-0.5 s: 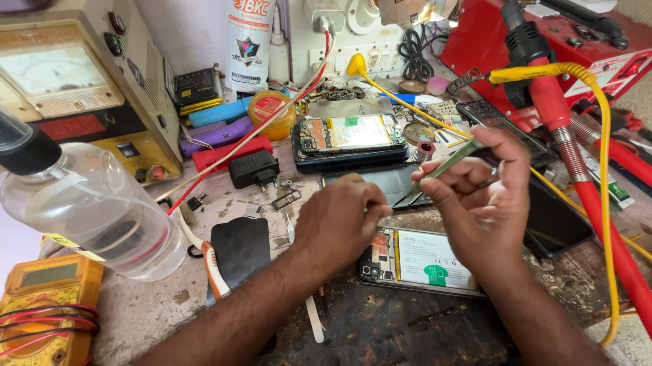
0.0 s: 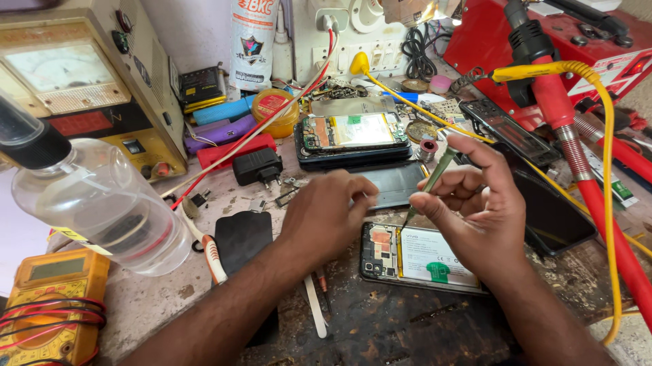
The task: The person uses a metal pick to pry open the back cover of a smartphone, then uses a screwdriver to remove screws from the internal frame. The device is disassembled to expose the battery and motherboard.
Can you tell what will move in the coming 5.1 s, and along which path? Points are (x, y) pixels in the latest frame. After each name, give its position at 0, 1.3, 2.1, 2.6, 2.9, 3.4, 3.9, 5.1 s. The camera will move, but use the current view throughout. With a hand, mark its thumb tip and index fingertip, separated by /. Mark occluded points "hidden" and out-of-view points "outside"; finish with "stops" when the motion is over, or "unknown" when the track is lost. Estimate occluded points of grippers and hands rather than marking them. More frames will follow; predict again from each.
green precision screwdriver: (430, 183) (414, 228) (417, 222) (422, 220) (419, 221) (416, 225) (420, 221) (423, 212)
left hand: (368, 201)/(373, 199) (385, 254)/(389, 246) (387, 268)/(390, 255) (389, 270)/(388, 253) (389, 267)/(391, 255) (395, 279)/(386, 251) (391, 278)/(387, 249) (390, 269)/(392, 253)
right hand: (418, 201)/(452, 141) (406, 248)/(422, 196) (416, 235)/(434, 187) (408, 244)/(427, 193) (413, 237)/(432, 188) (408, 244)/(428, 191) (408, 246)/(433, 185) (416, 238)/(440, 177)

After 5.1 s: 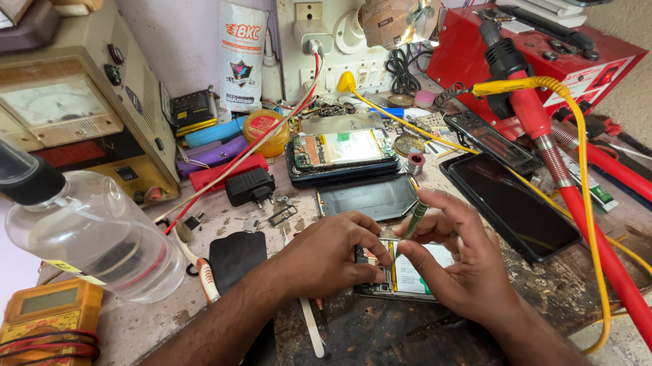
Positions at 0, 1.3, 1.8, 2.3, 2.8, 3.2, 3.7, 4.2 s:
green precision screwdriver: (412, 226) (430, 213) (439, 205) (411, 239) (408, 244) (408, 244) (409, 257) (405, 250)
left hand: (383, 283)/(385, 267) (392, 261)/(386, 251) (356, 202)/(360, 198) (378, 314)/(373, 278) (377, 314)/(370, 278) (374, 312)/(366, 279) (389, 314)/(385, 270) (390, 300)/(384, 285)
right hand: (406, 252)/(425, 191) (419, 232)/(465, 175) (427, 222)/(475, 168) (405, 268)/(421, 203) (401, 274)/(419, 210) (397, 275)/(414, 212) (395, 284)/(418, 229) (400, 279)/(414, 224)

